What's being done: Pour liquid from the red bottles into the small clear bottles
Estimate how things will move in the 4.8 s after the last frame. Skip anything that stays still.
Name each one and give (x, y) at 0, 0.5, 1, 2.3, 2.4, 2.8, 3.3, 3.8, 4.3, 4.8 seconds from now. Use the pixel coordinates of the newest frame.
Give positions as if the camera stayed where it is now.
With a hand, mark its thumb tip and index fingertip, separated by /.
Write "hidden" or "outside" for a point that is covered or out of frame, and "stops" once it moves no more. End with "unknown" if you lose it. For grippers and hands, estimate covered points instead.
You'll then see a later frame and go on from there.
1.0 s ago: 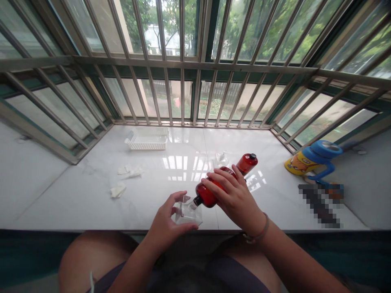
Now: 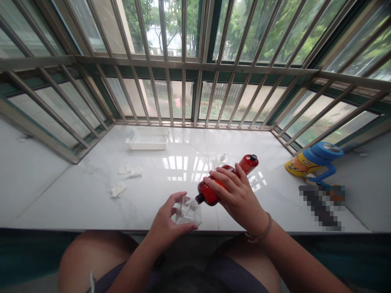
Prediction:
red bottle: (216, 186) (216, 185) (217, 185) (219, 183) (219, 183) (220, 182) (220, 181) stops

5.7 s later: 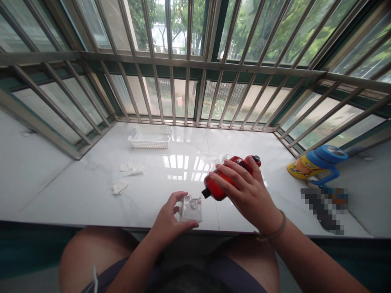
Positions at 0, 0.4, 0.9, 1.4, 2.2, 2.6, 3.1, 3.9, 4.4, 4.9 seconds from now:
red bottle: (225, 179) (225, 178) (225, 178) (226, 177) (231, 174) (231, 173) (231, 172) stops
small clear square bottle: (191, 209) (191, 209) (191, 208) (193, 207) (199, 202) stops
left hand: (197, 223)/(187, 196) (197, 223)/(187, 196) (197, 223)/(187, 196) (198, 222)/(188, 194) (207, 217)/(195, 187) stops
right hand: (228, 183)/(211, 176) (228, 183)/(211, 176) (228, 183)/(210, 177) (226, 182)/(211, 175) (230, 180)/(213, 174) (231, 179)/(213, 173) (232, 178)/(213, 174) stops

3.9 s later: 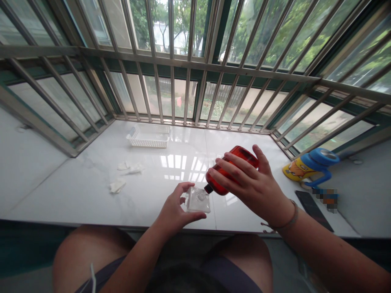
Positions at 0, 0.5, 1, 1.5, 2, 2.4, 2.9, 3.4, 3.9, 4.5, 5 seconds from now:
red bottle: (231, 170) (231, 170) (231, 169) (232, 168) (232, 167) (232, 167) (232, 166) (232, 165) (229, 177) (211, 194) (207, 194)
small clear square bottle: (198, 200) (198, 200) (199, 200) (201, 199) (203, 197) (203, 196) (203, 195) (204, 195) (197, 196) (178, 201) (174, 201)
left hand: (205, 216)/(194, 187) (205, 216)/(193, 187) (205, 216)/(194, 188) (207, 214)/(196, 186) (209, 212)/(198, 184) (210, 212)/(198, 183) (210, 211)/(198, 183) (211, 210)/(199, 182) (204, 210)/(192, 184) (182, 210)/(174, 191) (178, 209)/(170, 192)
right hand: (230, 177)/(212, 174) (229, 177)/(211, 175) (230, 175)/(211, 174) (230, 174)/(211, 174) (230, 174)/(211, 175) (230, 174)/(209, 175) (230, 174)/(209, 176) (230, 172)/(210, 174) (227, 181)/(217, 169) (203, 202)/(213, 185) (206, 205)/(216, 183)

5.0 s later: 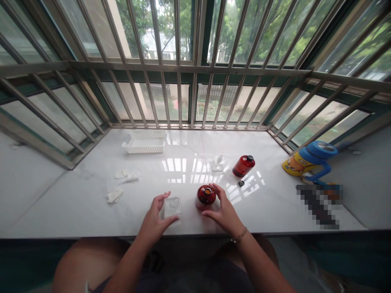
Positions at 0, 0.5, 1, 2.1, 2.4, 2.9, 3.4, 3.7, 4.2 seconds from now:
red bottle: (205, 197) (210, 191) (210, 191) (214, 194) stops
small black bottle cap: (241, 183) (241, 183) (243, 186) (218, 190) stops
left hand: (177, 215)/(168, 198) (174, 215)/(165, 199) (183, 211)/(170, 187) (220, 204)/(215, 181) (220, 205)/(215, 181) stops
right hand: (204, 209)/(214, 185) (245, 184)/(244, 181) (237, 185)/(238, 181) (219, 195)/(220, 182) (218, 196)/(224, 185) (222, 200)/(232, 189) (219, 195)/(228, 183) (218, 195)/(225, 181) (213, 198)/(221, 185)

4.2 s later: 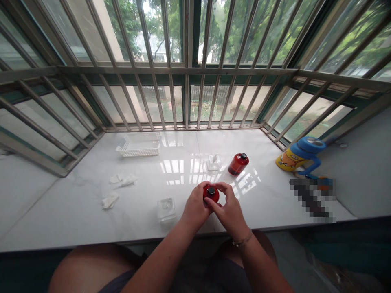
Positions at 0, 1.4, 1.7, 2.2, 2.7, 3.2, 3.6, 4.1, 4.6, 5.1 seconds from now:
red bottle: (211, 195) (227, 175) stops
small clear square bottle: (166, 210) (166, 210) (166, 210) (166, 210) (173, 212) (178, 211) (179, 211) (185, 214) (205, 212) (247, 192)
small black bottle cap: (211, 191) (232, 169) stops
white dispenser top: (124, 181) (139, 185) (158, 198) (163, 204) (180, 212) (189, 210) (189, 209) (189, 209) (207, 206) (251, 188)
left hand: (215, 204)/(209, 183) (140, 187)/(138, 181) (158, 200)/(157, 194) (161, 207)/(162, 199) (178, 218)/(173, 199) (184, 218)/(178, 199) (184, 218)/(178, 199) (189, 220)/(186, 202) (206, 213)/(202, 199) (214, 185)/(206, 169)
right hand: (209, 198)/(216, 184) (239, 183)/(248, 172) (232, 194)/(240, 183) (209, 210)/(210, 198) (184, 219)/(179, 202) (194, 221)/(192, 201) (192, 219)/(193, 199) (190, 213)/(193, 203) (205, 208)/(214, 207) (248, 189)/(258, 187)

